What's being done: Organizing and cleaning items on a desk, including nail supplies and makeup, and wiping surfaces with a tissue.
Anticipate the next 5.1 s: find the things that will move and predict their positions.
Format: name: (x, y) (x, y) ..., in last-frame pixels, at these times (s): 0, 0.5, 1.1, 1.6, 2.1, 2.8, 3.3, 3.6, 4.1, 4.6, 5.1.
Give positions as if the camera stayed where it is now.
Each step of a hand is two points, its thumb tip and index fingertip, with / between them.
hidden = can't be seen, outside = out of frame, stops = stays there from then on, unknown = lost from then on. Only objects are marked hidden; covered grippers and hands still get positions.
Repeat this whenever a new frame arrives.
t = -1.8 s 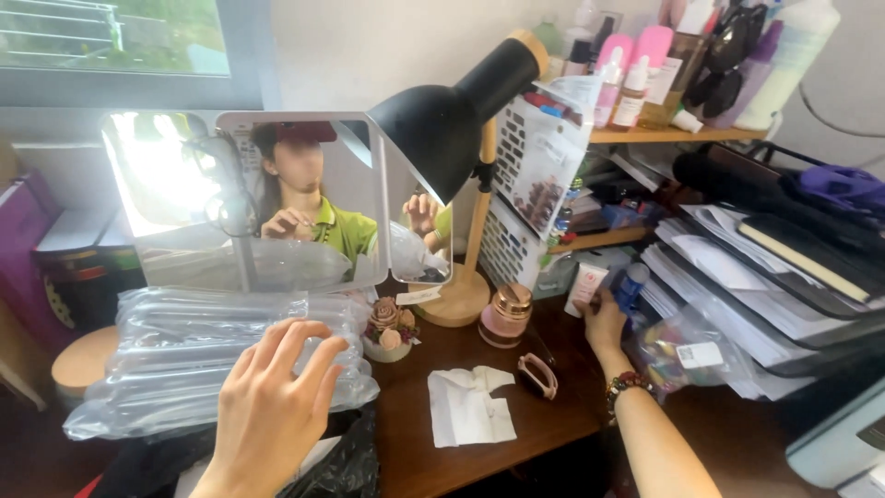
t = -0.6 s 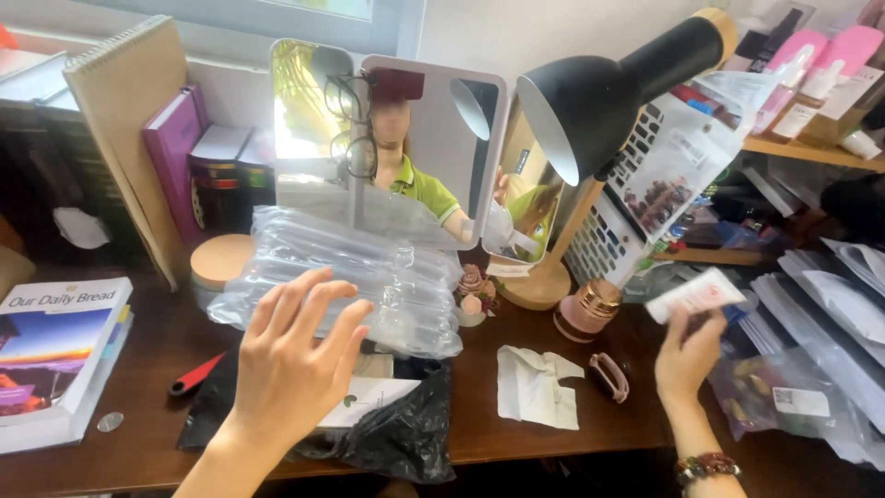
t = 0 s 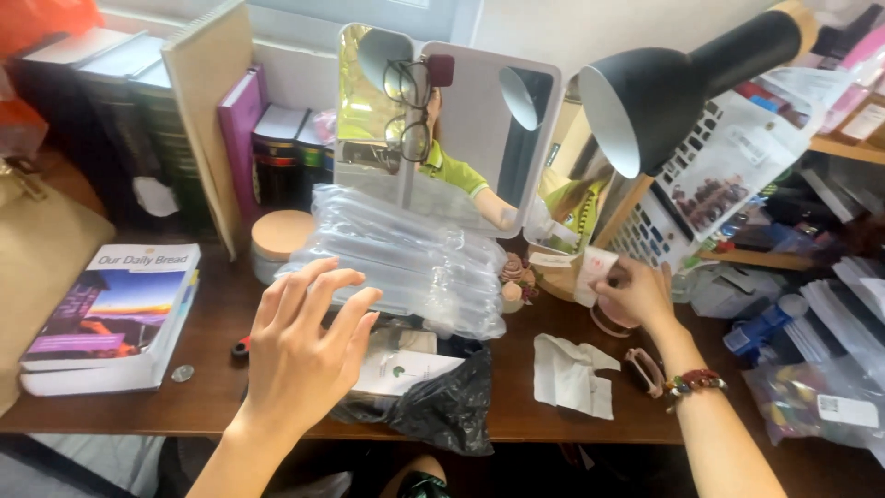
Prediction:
white and pink cream tube: (595, 275) (596, 286) (604, 297) stops
clear inflatable air packaging: (398, 260) (398, 260) (385, 263) (446, 192) (416, 276) (377, 263) (114, 141) outside outside outside outside
black plastic bag: (415, 394) (415, 394) (371, 371) (372, 351) (385, 343) (343, 331) (49, 232) outside outside outside (78, 253)
round wooden lid: (283, 231) (283, 231) (283, 231) (283, 231) (283, 231) (283, 231) (283, 231) (303, 238) (319, 241) outside hidden
left hand: (371, 317)/(373, 293) (361, 322)/(362, 301) (408, 408)/(403, 372) (377, 366)/(367, 352) (395, 335)/(400, 322) (368, 301)/(395, 270) outside outside outside outside outside
right hand: (593, 285)/(606, 271) (600, 284)/(612, 262) (466, 318)/(470, 262) (467, 295)/(522, 216) (469, 336)/(482, 260) (439, 368)/(478, 292) (339, 281)/(323, 238) (319, 266)/(297, 243) (341, 214)/(334, 211) outside/(217, 473) (301, 426)/(303, 406)

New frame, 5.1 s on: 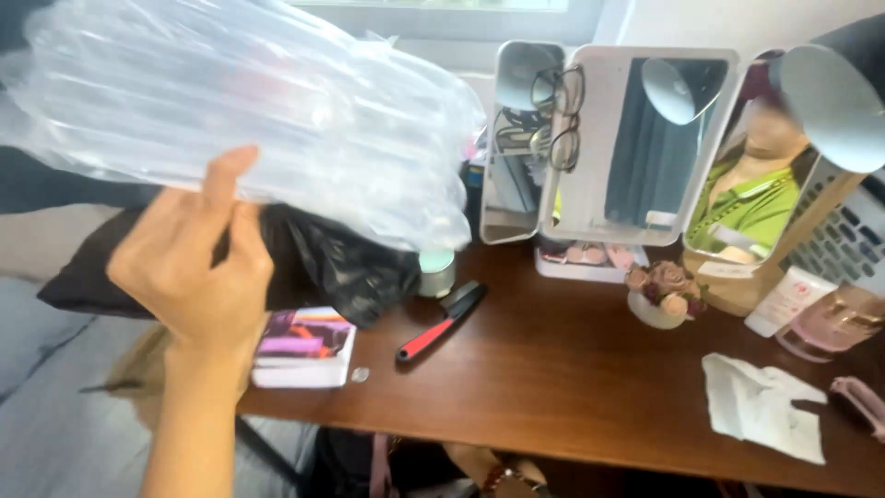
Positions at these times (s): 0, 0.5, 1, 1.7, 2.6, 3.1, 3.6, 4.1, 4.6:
clear inflatable air packaging: (256, 118) (411, 195) (415, 214) (438, 235) (409, 223) (407, 214) (411, 217) (397, 210) (406, 211)
black plastic bag: (283, 263) (396, 303) (404, 314) (423, 336) (424, 361) (424, 347) (432, 352) (432, 360) (432, 361)
white tissue: (762, 405) (762, 405) (762, 405) (762, 405) (627, 381) (552, 334) (707, 357) (733, 379) (733, 379)
small pot of artificial roses: (664, 293) (664, 293) (664, 293) (664, 293) (664, 293) (664, 293) (664, 293) (662, 289) (569, 289)
left hand: (231, 194)/(242, 148) (386, 256)/(425, 229) (394, 268)/(429, 242) (417, 293)/(447, 271) (353, 304)/(385, 278) (364, 297)/(386, 269) (344, 313)/(375, 291) (343, 309)/(386, 276) (354, 295)/(392, 277)
right hand: (422, 431)/(422, 412) (383, 477)/(384, 448) (361, 454)/(364, 420) (626, 487)/(607, 444) (620, 407)/(616, 413) (552, 356)/(554, 310) (707, 381)/(702, 361) (624, 311)/(717, 270) (547, 312)/(622, 261)

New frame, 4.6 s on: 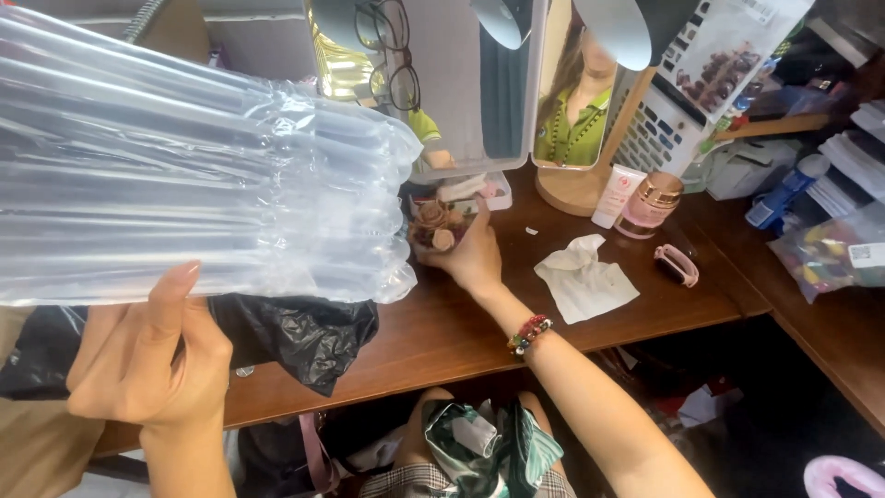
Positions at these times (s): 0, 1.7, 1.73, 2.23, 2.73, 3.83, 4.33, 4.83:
clear inflatable air packaging: (194, 177) hidden hidden hidden hidden (261, 180) (200, 183) (251, 194)
black plastic bag: (270, 339) hidden hidden hidden hidden (302, 314) (301, 332) (307, 327)
white tissue: (585, 279) (632, 304) (632, 286) (553, 287) (708, 278) (589, 248) (557, 226) (532, 208)
pink and black nail brush: (676, 266) (676, 266) (676, 266) (676, 266) (675, 264) (562, 232) hidden hidden
right hand: (422, 255)/(485, 192) (671, 332)/(642, 289) (663, 314)/(634, 273) (540, 330)/(541, 288) (679, 284)/(684, 267) (566, 247)/(568, 229) (496, 181)/(499, 161) (517, 233)/(528, 197)

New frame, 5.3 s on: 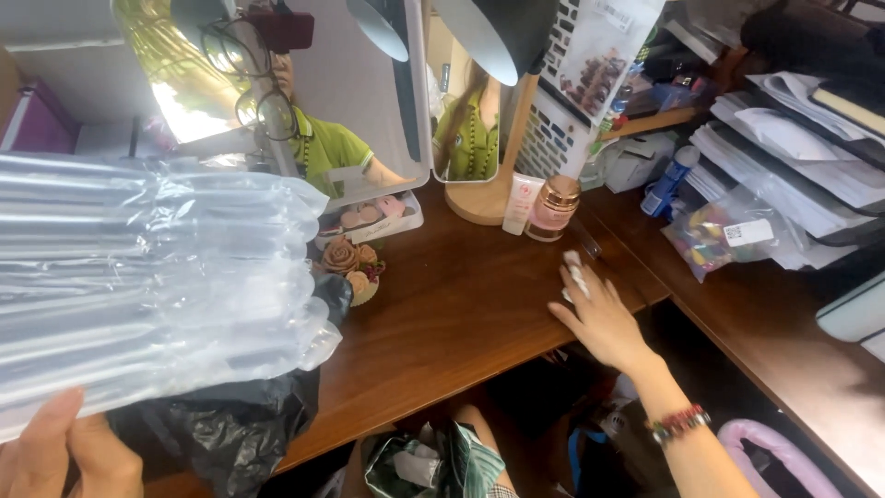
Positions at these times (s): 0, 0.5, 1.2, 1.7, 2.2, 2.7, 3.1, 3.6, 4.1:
clear inflatable air packaging: (145, 284) (182, 284) (98, 273) outside outside outside outside outside outside
black plastic bag: (221, 422) (249, 434) (204, 425) (154, 471) (153, 463) (154, 468) (159, 483) (143, 483) (63, 448)
white tissue: (575, 277) (626, 253) (544, 284) (389, 311) (409, 283) (449, 263) (484, 247) (491, 250) (357, 356)
small pot of artificial roses: (351, 270) (351, 270) (351, 270) (351, 270) (351, 270) (425, 240) (449, 233) (456, 234) (446, 259)
left hand: (76, 427)/(80, 414) (115, 419)/(121, 398) (38, 441)/(52, 409) outside outside outside outside outside outside
right hand: (554, 309)/(567, 268) (607, 270)/(609, 254) (516, 303)/(530, 281) (389, 356)/(392, 293) (391, 311)/(417, 253) (411, 268)/(440, 234) (432, 257)/(473, 225) (440, 259)/(487, 227) (372, 373)/(384, 303)

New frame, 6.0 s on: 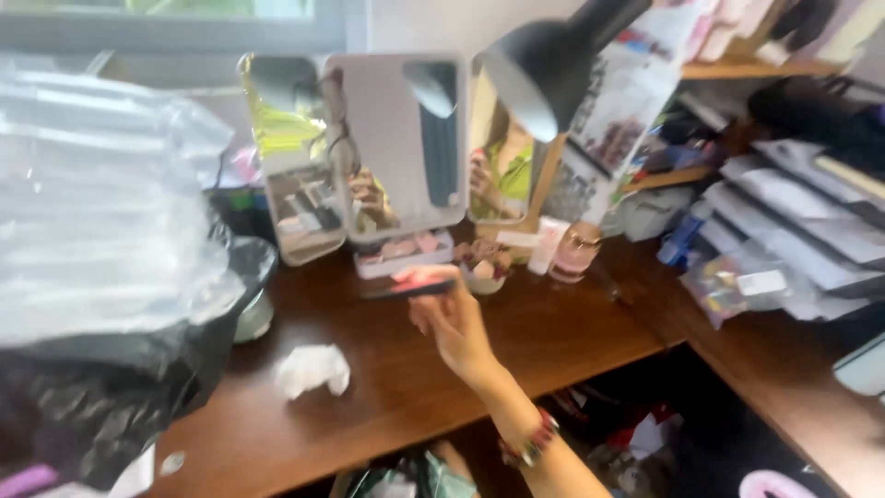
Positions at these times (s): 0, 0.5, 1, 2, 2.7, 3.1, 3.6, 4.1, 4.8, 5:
clear inflatable air packaging: hidden hidden (276, 231) (223, 210) (3, 222) (24, 222) (29, 248) (18, 262) outside (3, 251)
black plastic bag: hidden hidden (309, 353) (306, 350) (161, 363) (168, 363) (153, 364) (149, 364) (134, 366) (161, 354)
white tissue: (312, 369) (312, 369) (312, 369) (312, 369) (368, 338) (309, 345) (190, 420) (174, 481) (235, 393) (258, 369)
red and black handled tool: (412, 286) (706, 243) outside hidden hidden hidden hidden hidden hidden hidden
right hand: (421, 295)/(423, 280) (714, 245)/(720, 234) outside unknown

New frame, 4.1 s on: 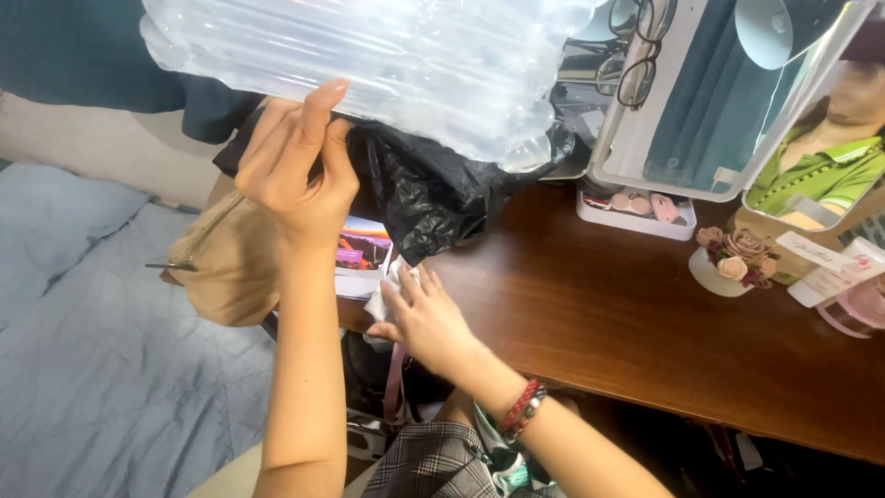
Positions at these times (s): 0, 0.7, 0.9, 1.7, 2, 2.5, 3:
clear inflatable air packaging: (371, 62) (352, 58) (369, 46) (376, 30) (396, 33) (407, 45) (437, 37)
black plastic bag: (415, 191) (406, 187) (427, 186) (432, 170) (440, 179) (443, 188) (474, 192)
white tissue: (386, 297) (452, 252) (472, 243) (539, 215) (558, 229) (595, 255) (519, 388)
left hand: (343, 105)/(336, 79) (337, 104)/(329, 78) (341, 97)/(336, 76) (356, 80)/(353, 54) (366, 106)/(366, 72) (381, 123)/(389, 89) (415, 119)/(428, 96)
right hand: (378, 327)/(386, 284) (461, 267)/(457, 258) (430, 247)/(415, 236) (541, 233)/(543, 217) (514, 216)/(504, 197) (605, 281)/(602, 257) (562, 411)/(555, 373)

